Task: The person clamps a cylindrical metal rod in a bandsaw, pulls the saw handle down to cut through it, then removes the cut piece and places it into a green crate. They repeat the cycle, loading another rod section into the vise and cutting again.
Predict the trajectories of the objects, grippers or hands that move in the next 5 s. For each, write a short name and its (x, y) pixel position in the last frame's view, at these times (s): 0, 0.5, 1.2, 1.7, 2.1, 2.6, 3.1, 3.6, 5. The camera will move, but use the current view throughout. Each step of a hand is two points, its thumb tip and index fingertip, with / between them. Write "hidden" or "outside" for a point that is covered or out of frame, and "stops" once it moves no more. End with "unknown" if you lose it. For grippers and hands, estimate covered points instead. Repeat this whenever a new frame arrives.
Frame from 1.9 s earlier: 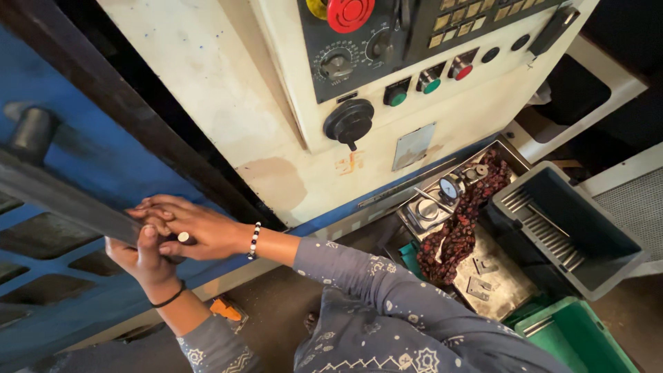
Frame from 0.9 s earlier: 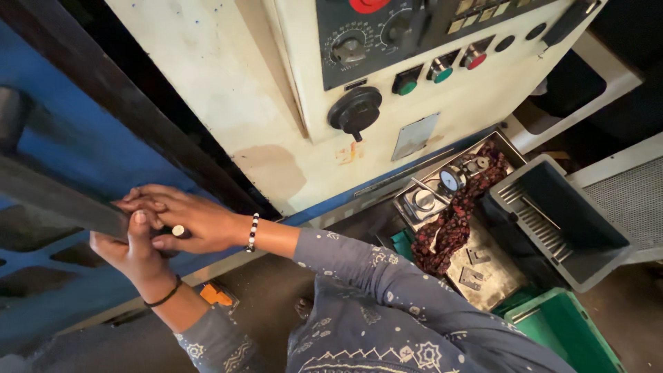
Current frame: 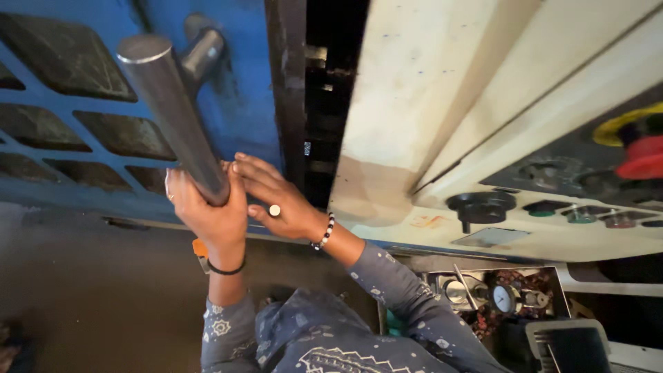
blue sliding machine door with steel handle: (145, 119) (100, 116) (37, 129) (4, 83) (21, 78) outside outside outside outside
plain steel rod blank: (275, 211) (237, 207) (270, 248) (263, 210) (258, 190) (267, 197) (255, 150) (218, 104) (223, 128)
left hand: (235, 165)/(217, 167) (209, 168)/(186, 165) (98, 166)/(58, 150) (91, 178)/(84, 174) (118, 206)/(113, 194) (57, 181)/(11, 169) (8, 178)/(1, 188) outside outside
right hand: (247, 213)/(232, 173) (209, 213)/(196, 169) (277, 213)/(263, 223) (261, 187)/(259, 197) (252, 171)/(250, 170) (264, 175)/(258, 188) (251, 126)/(246, 134) (214, 64)/(220, 69) (206, 135)/(231, 104)

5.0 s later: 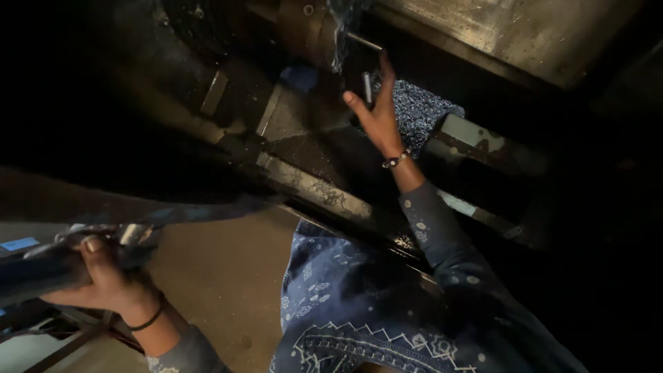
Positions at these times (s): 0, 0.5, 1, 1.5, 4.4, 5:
blue sliding machine door with steel handle: (78, 228) (89, 228) (111, 179) (115, 166) (360, 199) (426, 272)
plain steel rod blank: (367, 87) (359, 95) (360, 80) (371, 74) hidden hidden
machined steel rod: (365, 41) (365, 41) (365, 41) (365, 41) outside outside
left hand: (92, 246)/(43, 255) (107, 246)/(56, 253) (95, 216)/(87, 218) (100, 198)/(98, 206) (338, 212)/(307, 206) outside
right hand: (344, 95)/(388, 51) (340, 113)/(389, 52) (342, 95)/(388, 40) (347, 86)/(395, 29) outside outside

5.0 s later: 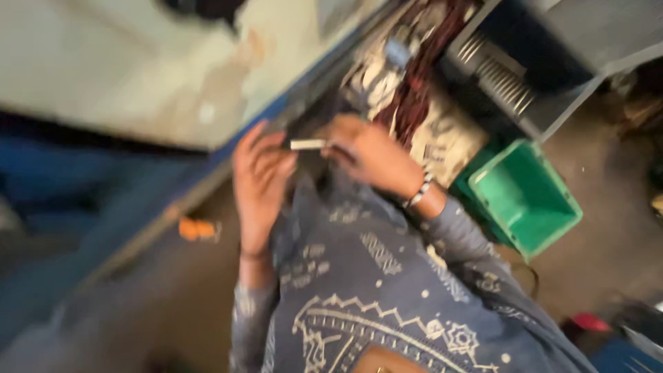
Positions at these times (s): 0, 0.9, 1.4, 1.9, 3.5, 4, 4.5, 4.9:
machined steel rod: (314, 145) (317, 206) (324, 194) (372, 183) (378, 84) (410, 103) (444, 123) (472, 141)
left hand: (287, 164)/(267, 134) (330, 215)/(315, 196) (334, 206)/(325, 193) (360, 196)/(362, 175) (270, 164)/(268, 157) (261, 167)/(259, 160) (277, 169)/(277, 163) (397, 158)/(398, 148)
right hand: (325, 154)/(319, 137) (378, 182)/(381, 175) (371, 181)/(368, 167) (367, 197)/(370, 177) (382, 69)/(383, 65) unknown

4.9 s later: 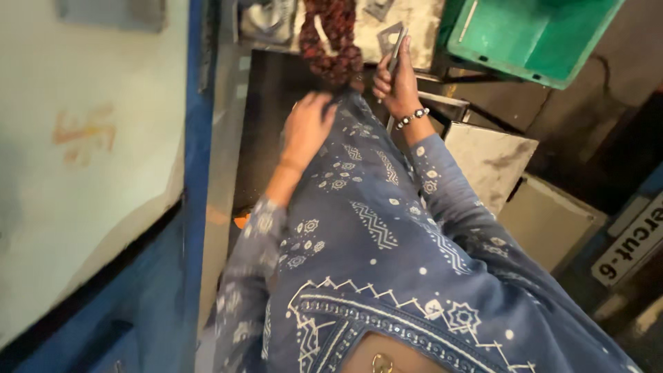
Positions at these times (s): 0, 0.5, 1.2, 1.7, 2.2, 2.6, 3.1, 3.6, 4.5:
machined steel rod: (395, 54) (425, 29) (417, 29) (456, 20) outside outside outside (418, 11) outside
flat U-shaped snap gauge: (388, 38) (387, 45) (410, 37) (396, 43) (398, 35) stops
flat U-shaped snap gauge: (379, 7) (379, 7) (379, 7) (379, 7) outside outside (403, 11) (405, 24) (392, 2)
left hand: (339, 102)/(334, 88) (397, 38)/(399, 1) outside (419, 5)/(415, 17) outside outside outside outside outside
right hand: (409, 16)/(379, 48) (417, 16)/(408, 19) (417, 24)/(411, 35) (425, 11)/(433, 32) outside outside outside/(415, 18) (425, 8)/(421, 40) outside

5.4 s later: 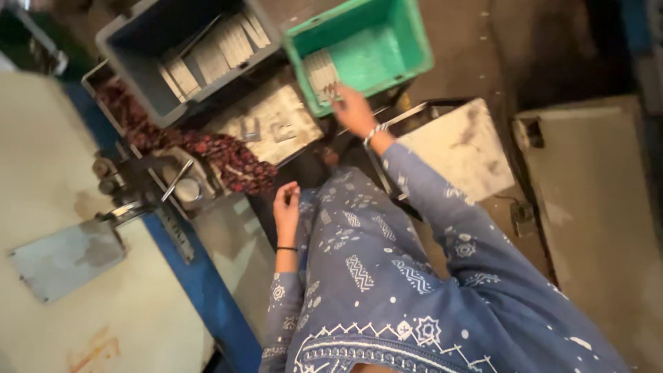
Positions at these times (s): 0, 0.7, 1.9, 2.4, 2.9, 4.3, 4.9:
left hand: (300, 172)/(298, 166) (419, 285)/(421, 281) outside outside outside outside outside
right hand: (318, 93)/(316, 76) (434, 283)/(432, 273) outside outside outside outside outside

